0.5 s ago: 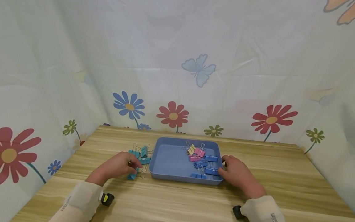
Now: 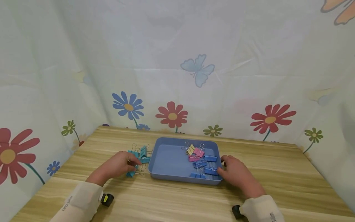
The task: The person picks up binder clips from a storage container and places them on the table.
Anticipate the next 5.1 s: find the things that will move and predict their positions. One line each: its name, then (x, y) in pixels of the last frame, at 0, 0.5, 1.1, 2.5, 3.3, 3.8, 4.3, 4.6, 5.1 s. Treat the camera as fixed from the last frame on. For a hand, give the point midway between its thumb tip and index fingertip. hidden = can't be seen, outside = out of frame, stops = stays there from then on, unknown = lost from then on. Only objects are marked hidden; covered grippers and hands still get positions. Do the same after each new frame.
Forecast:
blue binder clip: (197, 176) (197, 176) (197, 176) (197, 176) (197, 176) (198, 175) (196, 173) (191, 169) (168, 155)
left hand: (143, 166) (143, 166) (152, 160) (197, 154) (204, 162) (204, 165) (200, 161) (196, 156) (173, 143)

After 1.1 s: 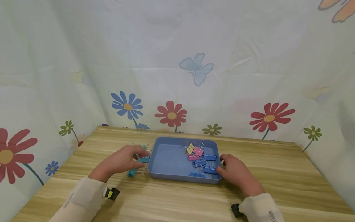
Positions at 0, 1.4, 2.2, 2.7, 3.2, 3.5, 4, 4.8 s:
blue binder clip: (197, 175) (197, 175) (197, 175) (198, 174) (195, 172) (191, 168) (168, 154) (128, 164)
left hand: (152, 159) (197, 153) (204, 161) (204, 164) (200, 160) (195, 155) (173, 142) (134, 152)

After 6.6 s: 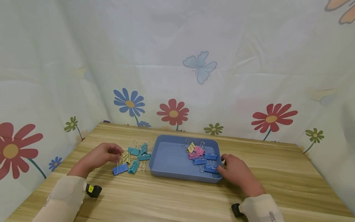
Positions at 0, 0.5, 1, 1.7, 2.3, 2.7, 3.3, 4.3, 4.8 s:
left hand: (127, 153) (134, 146) (146, 136) (165, 129) (178, 130) (186, 131) (192, 134) (191, 140) (188, 137)

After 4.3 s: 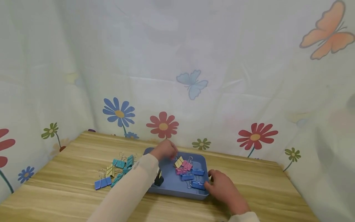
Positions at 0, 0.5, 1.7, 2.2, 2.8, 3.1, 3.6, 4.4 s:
yellow binder clip: (179, 162) (174, 159) (128, 153) (102, 161) (99, 168) stops
left hand: (179, 152) (177, 149) (131, 141) (109, 148) (103, 155) (104, 157) (107, 152) (147, 142)

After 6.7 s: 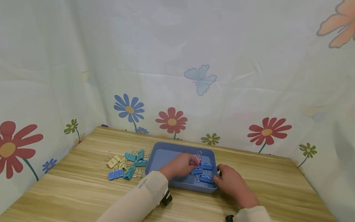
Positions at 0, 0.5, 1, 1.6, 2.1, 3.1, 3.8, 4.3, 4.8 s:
pink binder clip: (192, 163) (190, 164) (184, 163) (173, 158) (155, 146) (123, 142) (121, 150) hidden hidden
left hand: (199, 164) (197, 161) (188, 156) (178, 148) (161, 137) (128, 133) (127, 142) (125, 149) (127, 150)

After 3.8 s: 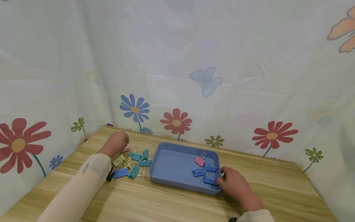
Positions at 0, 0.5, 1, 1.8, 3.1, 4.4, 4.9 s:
left hand: (131, 142) (130, 148) (132, 150) (150, 138) (177, 147) (203, 164) (209, 169)

